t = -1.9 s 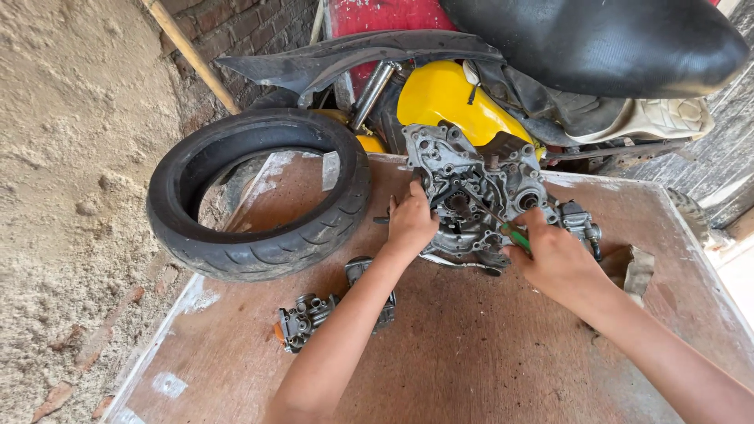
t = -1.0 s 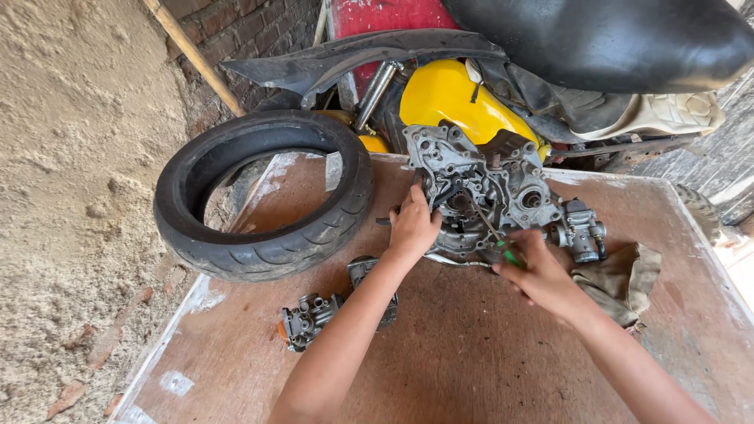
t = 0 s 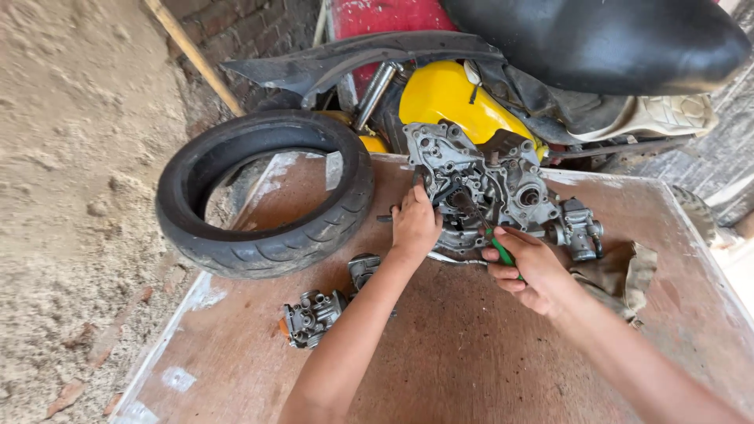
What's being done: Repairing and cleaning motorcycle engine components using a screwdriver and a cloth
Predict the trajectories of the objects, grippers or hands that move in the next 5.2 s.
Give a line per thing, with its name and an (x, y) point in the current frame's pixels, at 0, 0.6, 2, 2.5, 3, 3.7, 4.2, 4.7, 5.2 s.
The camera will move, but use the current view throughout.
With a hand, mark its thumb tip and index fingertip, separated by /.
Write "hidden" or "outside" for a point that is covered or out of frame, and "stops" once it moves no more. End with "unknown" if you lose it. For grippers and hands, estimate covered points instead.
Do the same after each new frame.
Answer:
green-handled screwdriver: (490, 236) (508, 297) (488, 308) stops
dirty beige cloth: (621, 280) (621, 280) (621, 280) (621, 280) (622, 269) (561, 205) (437, 178) (459, 181) (514, 233)
dark metal engine lever: hidden (413, 210) (403, 180) (402, 201) hidden hidden hidden hidden (390, 202)
left hand: (437, 214)/(419, 181) (404, 216)/(401, 212) (374, 190)/(377, 174) (388, 207)/(382, 199) (422, 159)/(420, 137) (415, 133)/(404, 119) (401, 125)/(405, 117) (410, 130)/(412, 124) (489, 239)/(492, 235)
right hand: (497, 228)/(482, 232) (516, 299)/(500, 293) (507, 324)/(498, 301) (504, 323)/(498, 303) (578, 283)/(604, 250) (600, 179)/(605, 185) (414, 143)/(421, 106) (471, 161)/(452, 139) (525, 234)/(525, 210)

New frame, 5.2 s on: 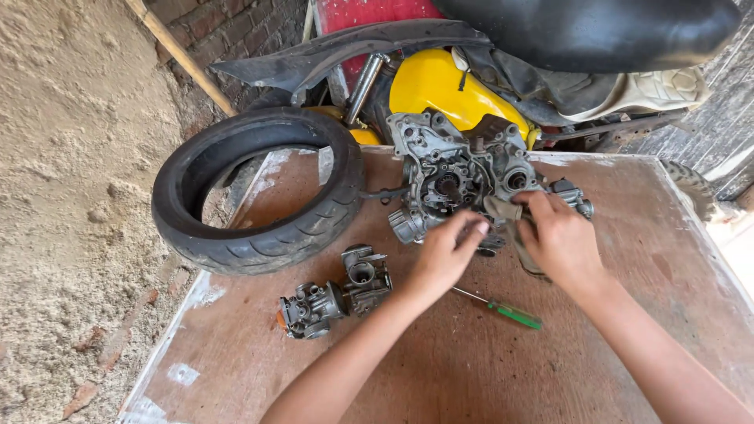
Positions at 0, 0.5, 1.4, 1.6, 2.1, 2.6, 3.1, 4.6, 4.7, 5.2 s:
dirty beige cloth: (509, 221) (501, 257) (500, 267) (510, 279) (486, 271) (503, 284) (477, 239) (435, 139) stops
left hand: (485, 228)/(489, 224) (491, 253)/(489, 229) (496, 265)/(491, 259) (498, 270)/(493, 259) (483, 272)/(478, 257) (503, 288)/(499, 258) (486, 258)/(473, 226) (416, 116)/(419, 114) stops
right hand: (523, 224)/(522, 199) (522, 271)/(525, 244) (505, 280)/(515, 262) (500, 289)/(536, 226) (486, 309)/(493, 274) (518, 292)/(506, 279) (487, 271)/(483, 240) (448, 154)/(443, 153) (441, 147)/(436, 149) (443, 145)/(437, 145)

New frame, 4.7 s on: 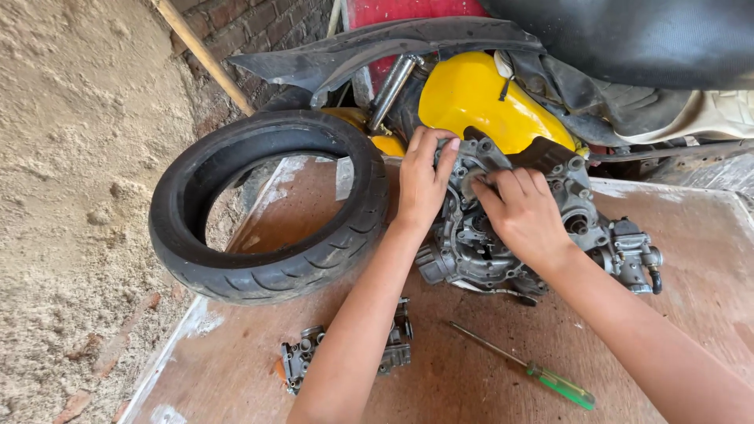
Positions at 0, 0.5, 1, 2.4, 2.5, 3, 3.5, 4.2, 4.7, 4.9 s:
dirty beige cloth: (478, 183) (482, 180) (516, 221) (462, 192) (463, 192) (456, 193) (455, 195) (455, 199) (458, 197) (481, 212)
left hand: (455, 142)/(456, 139) (457, 140)/(457, 137) (459, 140)/(456, 137) (451, 137)/(448, 133) (452, 136)/(449, 133) (449, 137)/(448, 133) (443, 138)/(440, 137) (439, 138)/(437, 137) (442, 137)/(438, 135) (445, 135)/(440, 134)
right hand: (484, 184)/(477, 185) (488, 182)/(480, 179) (547, 237)/(529, 223) (480, 196)/(463, 180) (488, 200)/(470, 184) (474, 202)/(458, 180) (474, 199)/(460, 176) (476, 208)/(465, 185) (482, 204)/(467, 177) (504, 227)/(492, 194)

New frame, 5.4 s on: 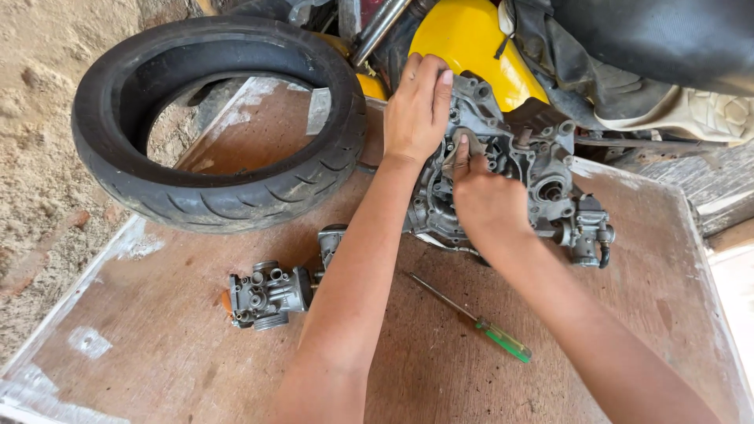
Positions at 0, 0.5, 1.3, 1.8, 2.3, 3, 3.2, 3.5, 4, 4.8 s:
dirty beige cloth: (462, 153) (449, 177) (452, 182) (451, 180) (476, 184) (468, 105) (451, 89) (477, 105) (449, 80) (462, 84)
left hand: (447, 75)/(443, 73) (445, 74)/(439, 71) (445, 76)/(441, 75) (445, 77)/(446, 79) (441, 78)/(441, 71) (432, 76)/(442, 72) (433, 77)/(444, 69) (435, 79)/(448, 73) (437, 84)/(440, 74) (432, 77)/(443, 66)
right hand: (475, 179)/(468, 135) (461, 197)/(458, 167) (464, 201)/(454, 175) (462, 201)/(453, 176) (491, 203)/(483, 179) (482, 108)/(471, 96) (464, 97)/(459, 77) (494, 111)/(487, 106) (471, 98)/(452, 65) (470, 85)/(460, 71)

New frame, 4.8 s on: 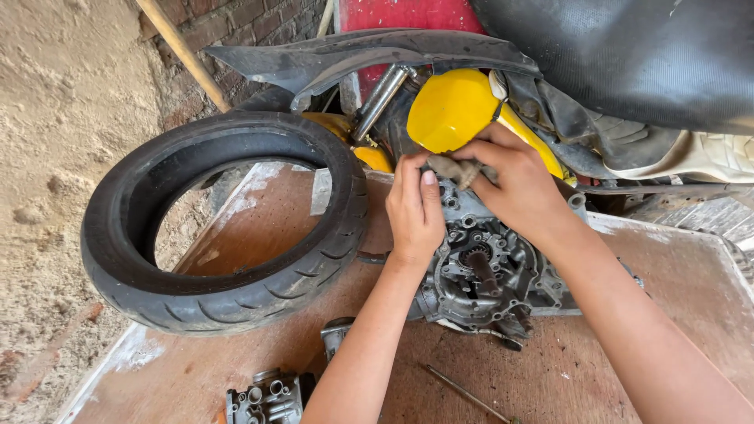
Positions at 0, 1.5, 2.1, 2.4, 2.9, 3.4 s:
dirty beige cloth: (457, 171) (468, 177) (472, 173) (462, 154) (475, 199) (465, 232)
left hand: (424, 172)/(434, 158) (430, 177)/(441, 164) (430, 177)/(444, 166) stops
right hand: (465, 171)/(453, 159) (471, 184)/(463, 170) (467, 181)/(468, 170) (458, 154)/(465, 163) (504, 202)/(481, 180) (490, 241)/(470, 218)

